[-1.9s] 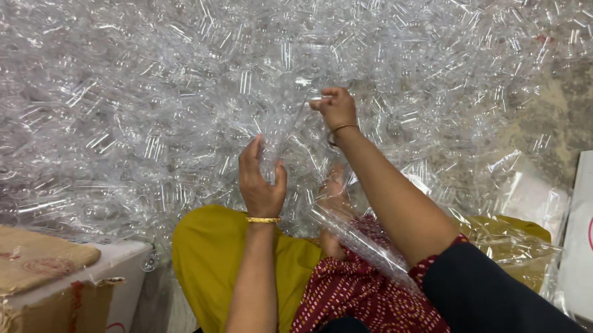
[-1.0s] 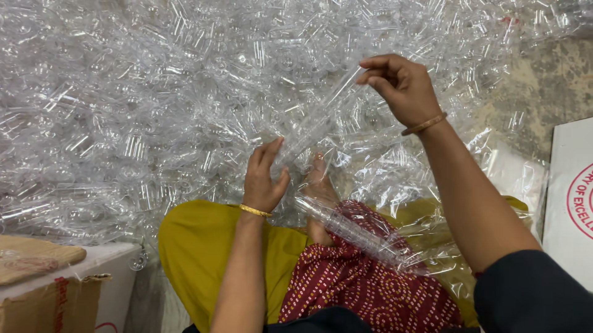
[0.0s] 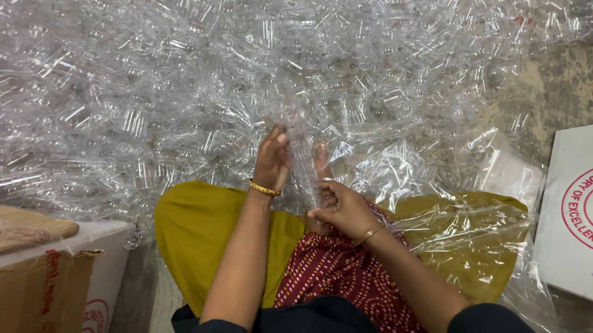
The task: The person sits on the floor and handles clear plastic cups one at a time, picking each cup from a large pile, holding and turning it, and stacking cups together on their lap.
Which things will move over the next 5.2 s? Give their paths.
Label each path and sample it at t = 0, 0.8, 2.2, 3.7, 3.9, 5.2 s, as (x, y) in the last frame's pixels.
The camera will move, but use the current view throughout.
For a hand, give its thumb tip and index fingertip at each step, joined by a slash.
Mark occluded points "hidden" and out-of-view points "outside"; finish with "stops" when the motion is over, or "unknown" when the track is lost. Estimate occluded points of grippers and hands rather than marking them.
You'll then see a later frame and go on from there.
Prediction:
stack of clear plastic cups: (300, 155) (298, 154) (300, 151) (346, 149) (499, 178) hidden
clear plastic bag with cup stacks: (431, 231) (431, 231) (431, 231) (431, 231) (431, 231) (420, 246)
left hand: (283, 137)/(291, 119) (279, 135)/(286, 117) (286, 137)/(295, 125) (337, 139)/(342, 135) (462, 216)/(462, 196) outside
right hand: (311, 215)/(317, 186) (311, 214)/(314, 192) (307, 219)/(310, 195) (362, 215)/(372, 183) (507, 236)/(530, 209) (392, 261)/(385, 230)

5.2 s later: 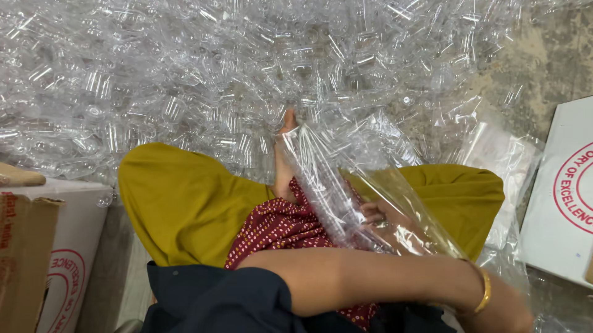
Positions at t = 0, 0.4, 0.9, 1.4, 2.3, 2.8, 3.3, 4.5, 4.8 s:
clear plastic bag with cup stacks: (371, 208) (386, 206) (336, 172) stops
stack of clear plastic cups: hidden hidden (274, 117) (280, 133) (268, 108) (267, 115) (284, 139) (270, 140) (272, 142)
left hand: outside/(496, 324) (311, 126)/(315, 109) (258, 114)/(258, 103) (269, 113)/(281, 104) (263, 106)/(251, 85) (274, 116)/(243, 94) (289, 126)/(287, 103) (248, 104)/(273, 93) (258, 107)/(274, 94)
right hand: (367, 235)/(363, 205) (476, 270)/(466, 261) (377, 112)/(377, 99) (319, 105)/(307, 82) (289, 131)/(290, 126) (298, 133)/(301, 130) (326, 83)/(327, 82) (311, 107)/(305, 94) (323, 98)/(327, 93)

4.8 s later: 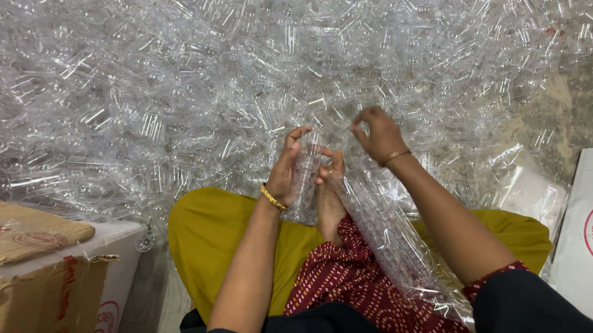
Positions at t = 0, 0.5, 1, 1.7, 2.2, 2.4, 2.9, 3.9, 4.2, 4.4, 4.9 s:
stack of clear plastic cups: (306, 176) (307, 172) (283, 156) (299, 172) (343, 151) (345, 151) (341, 155) (319, 140) (329, 133) (335, 130) (335, 137)
left hand: (296, 142)/(309, 127) (300, 144)/(303, 120) (257, 130)/(271, 107) (274, 130)/(287, 110) (319, 154)/(326, 145) (318, 159)/(321, 151) (312, 159)/(312, 157) (318, 160)/(307, 132) (320, 167)/(310, 135) (322, 168)/(312, 133) (320, 169)/(309, 140)
right hand: (352, 130)/(356, 125) (320, 133)/(324, 130) (313, 208)/(313, 143) (308, 199)/(314, 140) (331, 160)/(346, 134) (336, 155)/(353, 137) (326, 169)/(341, 144) (384, 90)/(368, 71) (386, 103)/(372, 78) (387, 100)/(390, 72) (469, 95)/(462, 92)

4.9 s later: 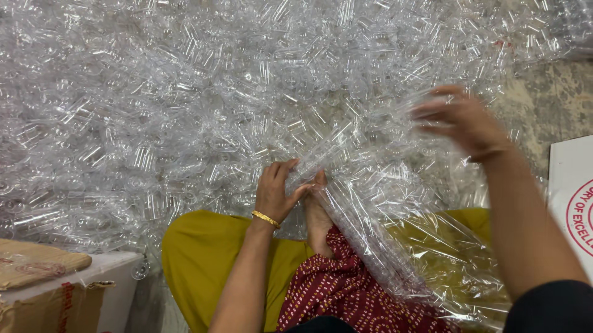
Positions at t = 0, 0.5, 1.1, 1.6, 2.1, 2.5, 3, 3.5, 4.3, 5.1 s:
stack of clear plastic cups: (320, 155) (319, 157) (298, 150) (309, 150) (279, 128) (262, 139) (293, 145) (286, 147) (322, 144) (283, 139)
left hand: (309, 187)/(296, 160) (306, 187)/(294, 160) (302, 174)/(281, 151) (299, 177)/(286, 149) (292, 166)/(266, 142) (282, 160)/(276, 138) (287, 165)/(288, 142) (297, 167)/(277, 140) (313, 192)/(306, 156) (293, 175)/(282, 144)
right hand: (433, 105)/(428, 103) (452, 128)/(447, 117) (376, 176)/(367, 153) (371, 130)/(375, 109) (328, 162)/(316, 140) (308, 191)/(306, 170) (317, 206)/(312, 187) (318, 209)/(310, 183) (339, 105)/(339, 73) (309, 208)/(309, 190)

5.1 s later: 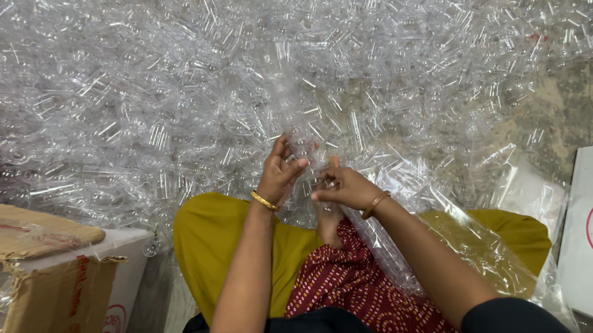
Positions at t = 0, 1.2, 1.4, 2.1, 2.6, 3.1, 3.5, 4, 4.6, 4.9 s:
stack of clear plastic cups: (296, 125) (316, 126) (297, 143) (300, 153) (302, 153) (305, 154) (306, 154) (306, 156) (308, 185) (315, 180)
left hand: (305, 162)/(295, 131) (291, 151)/(293, 140) (291, 142)/(291, 129) (281, 143)/(294, 130) (282, 141)/(296, 131) (288, 143)/(299, 134) (292, 145)/(302, 135) (293, 145)/(297, 128) (315, 164)/(313, 142) (318, 169)/(316, 147)
right hand: (318, 197)/(319, 179) (328, 186)/(326, 170) (317, 205)/(320, 184) (314, 209)/(316, 193) (310, 213)/(318, 189) (311, 215)/(320, 190) (310, 214)/(320, 189) (316, 214)/(317, 190) (346, 145)/(352, 136) (348, 117)/(347, 109)

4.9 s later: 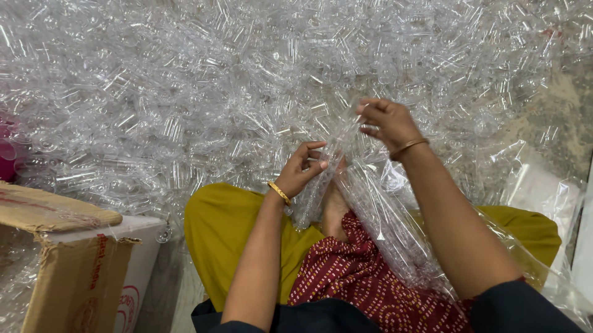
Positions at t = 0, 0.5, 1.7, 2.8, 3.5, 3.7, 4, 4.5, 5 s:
stack of clear plastic cups: (322, 176) (321, 182) (324, 180) (326, 180) (307, 171) (301, 168) (299, 165) (306, 149) (382, 124)
left hand: (325, 165)/(324, 144) (331, 174)/(333, 143) (317, 159)/(324, 151) (332, 154)/(316, 125) (298, 143)/(301, 124) (290, 140)/(295, 123) (286, 132)/(300, 130) (288, 109)/(305, 106) (341, 106)/(348, 112)
right hand: (355, 114)/(354, 107) (358, 92)/(366, 80) (330, 117)/(336, 98) (351, 104)/(369, 84) (311, 218)/(314, 183) (300, 223)/(306, 199) (298, 233)/(301, 207) (309, 211)/(320, 185) (385, 195)/(407, 172)

